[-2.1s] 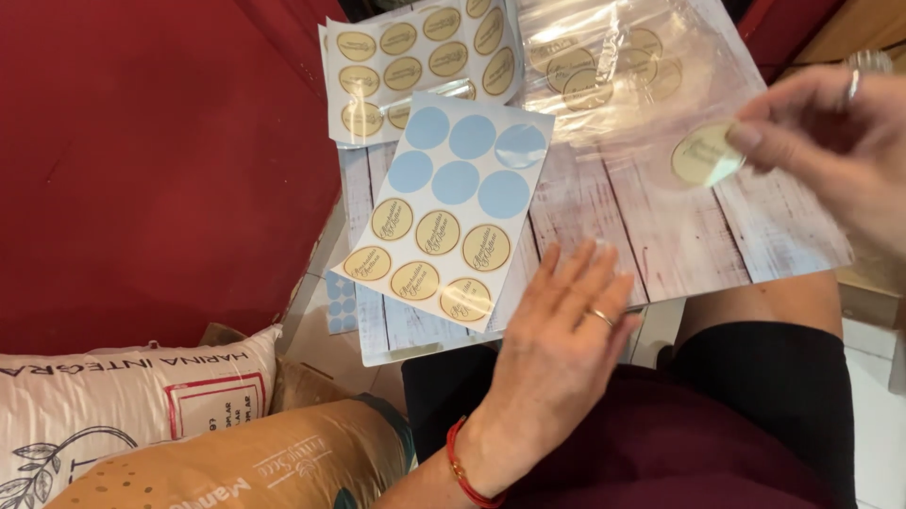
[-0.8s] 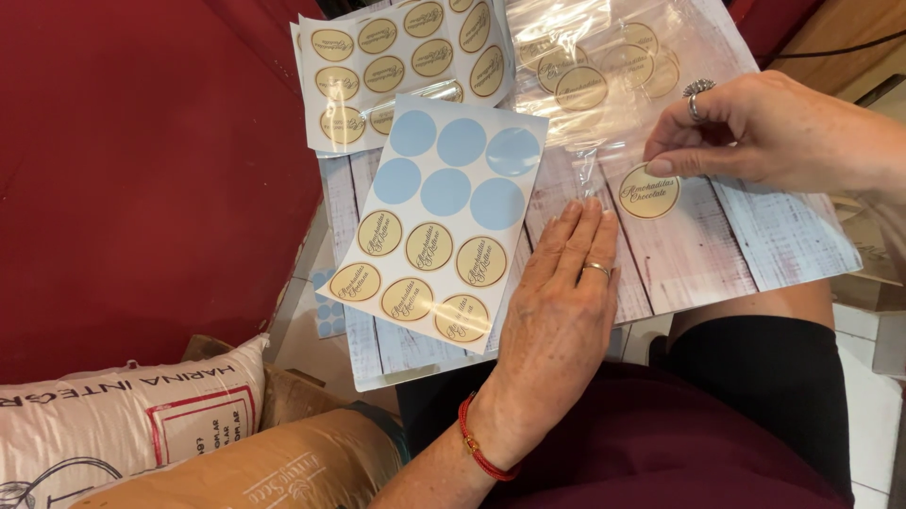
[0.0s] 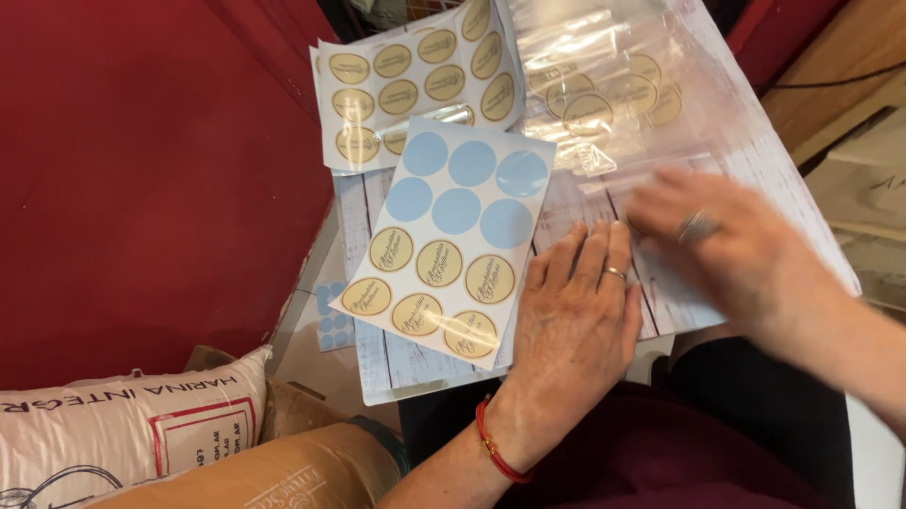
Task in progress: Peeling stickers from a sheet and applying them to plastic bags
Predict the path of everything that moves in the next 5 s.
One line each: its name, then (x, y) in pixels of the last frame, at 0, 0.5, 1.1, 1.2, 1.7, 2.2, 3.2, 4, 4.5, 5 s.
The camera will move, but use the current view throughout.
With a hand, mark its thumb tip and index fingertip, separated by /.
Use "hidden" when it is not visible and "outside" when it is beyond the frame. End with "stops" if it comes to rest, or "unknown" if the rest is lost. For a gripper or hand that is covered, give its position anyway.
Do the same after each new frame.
round gold label sticker: (652, 218) (655, 219) (732, 226) (745, 219) (779, 168) (632, 79) hidden (610, 122) stops
clear plastic bag: (648, 240) (648, 240) (750, 243) (760, 235) (775, 144) (607, 62) (601, 72) stops
clear plastic bag: hidden hidden hidden hidden hidden hidden (432, 80) (581, 89) (825, 343) (893, 409)
left hand: (634, 286)/(617, 223) (646, 296)/(625, 231) (793, 330)/(737, 223) (802, 333)/(752, 220) (738, 346)/(688, 213) (671, 299)/(674, 217) (707, 304)/(699, 221) (735, 346)/(622, 196) (734, 297)/(740, 270) (749, 284)/(729, 277)
right hand: (663, 253)/(639, 200) (695, 275)/(706, 187) (732, 186)/(754, 141) (745, 179)/(745, 151) (827, 59)/(818, 24) outside (473, 44)/(464, 36) outside (824, 238)/(740, 178) (770, 238)/(765, 229)

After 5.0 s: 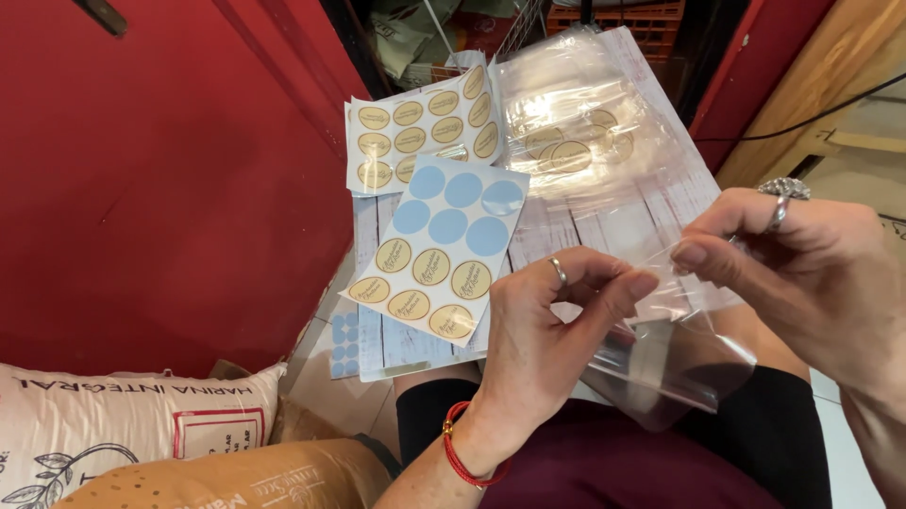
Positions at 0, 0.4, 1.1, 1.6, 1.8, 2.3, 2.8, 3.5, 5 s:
sticker sheet with gold labels and blue empty circles: (440, 247) (440, 247) (435, 257) (446, 256) (447, 268) (429, 264) (430, 265) (439, 258) (445, 265)
clear plastic bag: (662, 336) (621, 254) (473, 288) stops
round gold label sticker: (470, 280) (470, 280) (444, 306) (430, 310) (436, 323) (421, 327) (417, 323) (421, 325) (438, 320)
left hand: (646, 286)/(636, 283) (612, 324)/(586, 269) (482, 333)/(461, 287) (394, 332)/(380, 331) (399, 347)/(403, 359) (410, 367)/(410, 343) (413, 358)/(373, 330) (417, 356)/(371, 320) (416, 355)/(367, 313)
right hand: (683, 259)/(680, 252) (677, 105)/(665, 91) (568, 160)/(561, 129) (520, 329)/(482, 295) (514, 349)/(479, 311) (440, 366)/(419, 336) (449, 356)/(415, 333) (460, 350)/(429, 324) (474, 337)/(454, 323)

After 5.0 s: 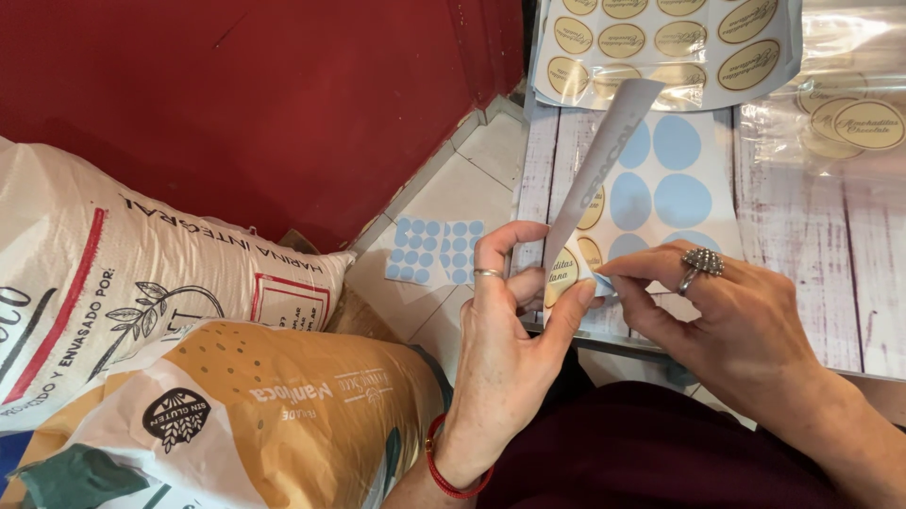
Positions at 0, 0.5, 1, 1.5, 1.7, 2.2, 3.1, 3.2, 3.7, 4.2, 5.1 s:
sticker sheet with gold labels and blue empty circles: (630, 201) (631, 200) (624, 164) (673, 179) stops
round gold label sticker: (592, 260) (596, 259) (748, 188) outside outside outside (903, 241) (896, 239) (894, 241) stops
left hand: (587, 293)/(537, 228) (590, 293)/(537, 225) (562, 271)/(508, 217) (786, 352)/(798, 295) (875, 350)/(852, 304) (879, 286)/(863, 262) (847, 370)/(864, 313) (846, 370)/(864, 314) (836, 370)/(859, 314) (840, 369)/(863, 309) (868, 362)/(866, 270)
right hand: (630, 292)/(621, 269) (632, 288)/(628, 268) (771, 198)/(762, 186) (859, 356)/(903, 326) (853, 369)/(895, 326) outside (895, 236)/(882, 238) (886, 233)/(875, 234) (886, 233)/(874, 236) (878, 237)/(879, 238) (856, 303)/(863, 265)

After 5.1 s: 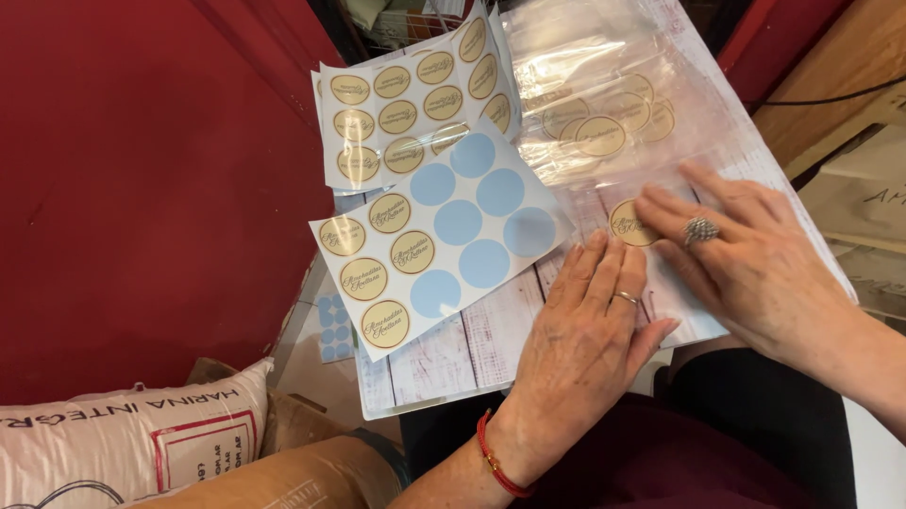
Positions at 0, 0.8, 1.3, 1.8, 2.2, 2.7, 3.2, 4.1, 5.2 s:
clear plastic bag: (647, 254) (647, 254) (647, 254) (616, 130) (581, 79) (586, 74) (596, 73) stops
round gold label sticker: (636, 222) (649, 217) (649, 217) (619, 170) (590, 114) (597, 107) (604, 105) (600, 97) (600, 97)
left hand: (672, 322)/(635, 244) (670, 326)/(628, 234) (714, 317)/(631, 224) (708, 265)/(609, 180) (690, 235)/(608, 152) (702, 226)/(611, 150) (705, 233)/(617, 158) (716, 219)/(641, 141) (715, 224)/(625, 136)
right hand: (664, 263)/(657, 227) (660, 308)/(636, 241) (688, 176)/(689, 107) (616, 65)/(620, 2) outside (558, 43)/(549, 20) (568, 33)/(566, 8) outside (571, 13)/(551, 0)

